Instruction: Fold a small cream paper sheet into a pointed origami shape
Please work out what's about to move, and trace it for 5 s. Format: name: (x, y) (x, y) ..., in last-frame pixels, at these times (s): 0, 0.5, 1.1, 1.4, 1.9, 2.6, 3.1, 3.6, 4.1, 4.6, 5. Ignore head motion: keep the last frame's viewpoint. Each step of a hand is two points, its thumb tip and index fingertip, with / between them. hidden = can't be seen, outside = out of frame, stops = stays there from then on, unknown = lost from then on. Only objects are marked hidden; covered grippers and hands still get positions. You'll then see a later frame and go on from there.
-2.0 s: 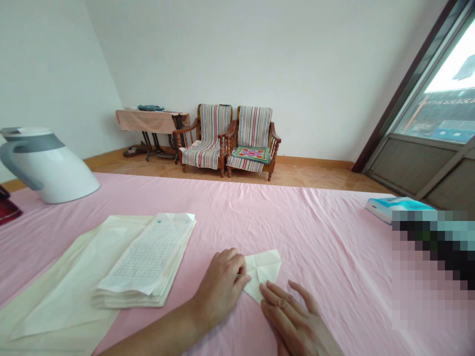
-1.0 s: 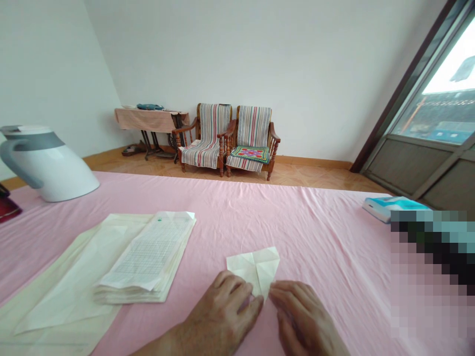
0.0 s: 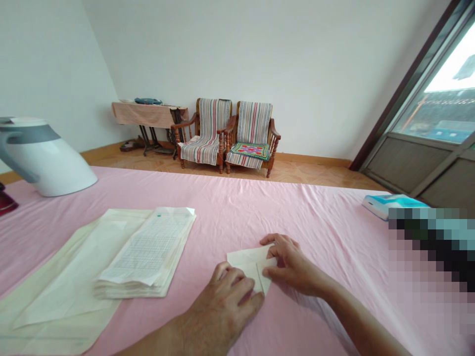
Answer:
left hand: (255, 313)/(264, 306) (248, 309)/(269, 287) (249, 309)/(268, 283) (248, 307)/(268, 285) (251, 305)/(273, 286) (252, 304)/(273, 289) (250, 303)/(271, 290) (250, 303)/(271, 289) (252, 313)/(269, 296) (249, 314)/(270, 304) (253, 316)/(268, 305)
right hand: (270, 269)/(270, 266) (269, 272)/(269, 268) (266, 261)/(267, 265) (266, 260)/(268, 265) (276, 262)/(268, 263) (285, 313)/(261, 293) (280, 313)/(256, 300) (281, 309)/(258, 297) (276, 316)/(261, 320) (275, 267)/(267, 245) (272, 259)/(268, 262)

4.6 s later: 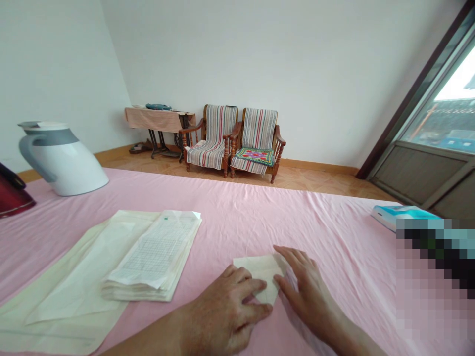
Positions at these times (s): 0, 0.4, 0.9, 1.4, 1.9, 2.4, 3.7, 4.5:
left hand: (255, 324)/(277, 315) (260, 327)/(275, 316) (271, 324)/(273, 315) (254, 281)/(262, 277) (250, 280)/(252, 289) (246, 289)/(246, 282) (241, 274)/(243, 257) (241, 254)/(239, 259)
right hand: (282, 276)/(274, 253) (278, 268)/(274, 271) (276, 276)/(265, 276) (281, 282)/(269, 277) (282, 289)/(266, 284) (278, 293)/(270, 275) (283, 280)/(283, 269) (283, 279)/(286, 253)

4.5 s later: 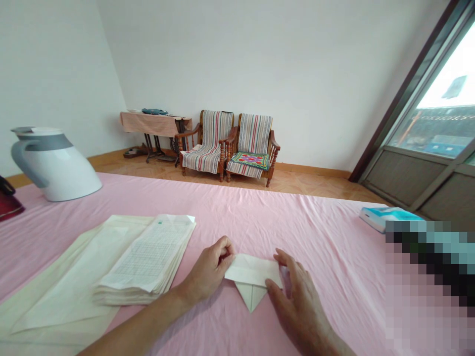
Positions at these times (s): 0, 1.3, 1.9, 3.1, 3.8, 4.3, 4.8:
left hand: (234, 256)/(232, 261) (246, 284)/(241, 292) (240, 285)/(236, 291) (235, 277)/(225, 283) (230, 278)/(228, 278) (241, 293)/(247, 290) (250, 302)/(261, 284)
right hand: (274, 280)/(277, 255) (280, 287)/(270, 294) (274, 287)/(269, 296) (275, 276)/(280, 288) (275, 276)/(278, 286) stops

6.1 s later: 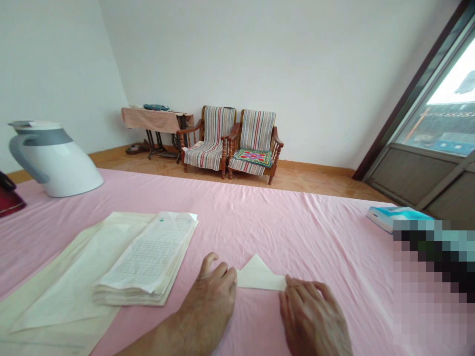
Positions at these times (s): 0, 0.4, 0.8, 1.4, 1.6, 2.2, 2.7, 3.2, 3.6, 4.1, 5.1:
left hand: (237, 299)/(236, 298) (246, 290)/(253, 272) (246, 287)/(245, 294) (253, 297)/(258, 286) (255, 305)/(263, 284) stops
right hand: (286, 295)/(280, 290) (279, 291)/(273, 276) (279, 289)/(277, 299) (273, 291)/(278, 302) (281, 282)/(284, 276) (282, 287)/(284, 277) (284, 286)/(282, 280) (288, 288)/(279, 276) (288, 290)/(280, 277) (288, 296)/(273, 281) (285, 305)/(271, 281)

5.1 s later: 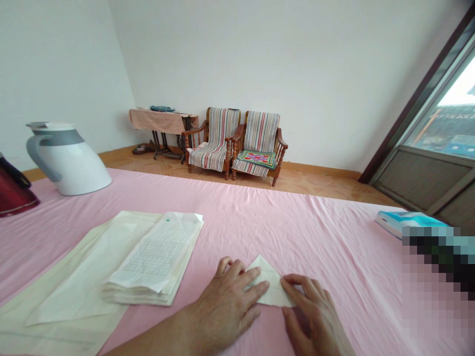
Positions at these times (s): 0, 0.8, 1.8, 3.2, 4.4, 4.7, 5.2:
small folded cream paper sheet: (266, 284) (265, 284) (257, 283) (258, 283) (262, 278) stops
left hand: (266, 307)/(273, 287) (264, 306)/(272, 288) (241, 274)/(242, 271) (243, 288)/(244, 291) (239, 285)/(240, 293) (238, 283)/(242, 282) (237, 282)/(247, 264)
right hand: (292, 309)/(278, 284) (284, 307)/(277, 276) (276, 318)/(266, 290) (277, 321)/(266, 292) (288, 294)/(286, 301) (286, 284)/(287, 294) (285, 282)/(291, 293)

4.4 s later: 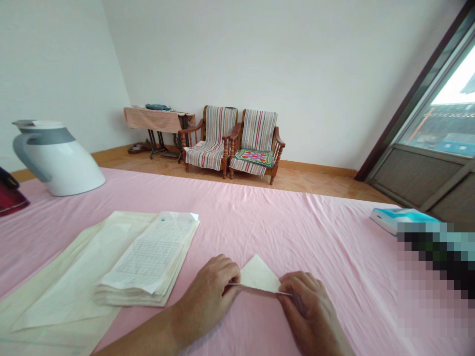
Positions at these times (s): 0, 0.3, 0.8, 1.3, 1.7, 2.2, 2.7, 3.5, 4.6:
small folded cream paper sheet: (258, 277) (258, 276) (257, 276) (257, 276) (258, 275) (258, 275) (258, 276) (260, 275) (263, 287)
left hand: (235, 284)/(235, 293) (234, 282)/(238, 281) (233, 281)/(242, 263) (231, 276)/(243, 270) (243, 295)/(251, 290) (254, 312)/(253, 283) (240, 290)/(238, 292) (239, 271)/(241, 281) (260, 304)/(268, 290)
right hand: (283, 292)/(281, 299) (282, 282)/(283, 292) (281, 280)/(287, 291) (286, 281)/(286, 278) (282, 297)/(270, 297) (277, 308)/(265, 289) (295, 309)/(282, 295) (288, 292)/(271, 280) (280, 276)/(274, 279)

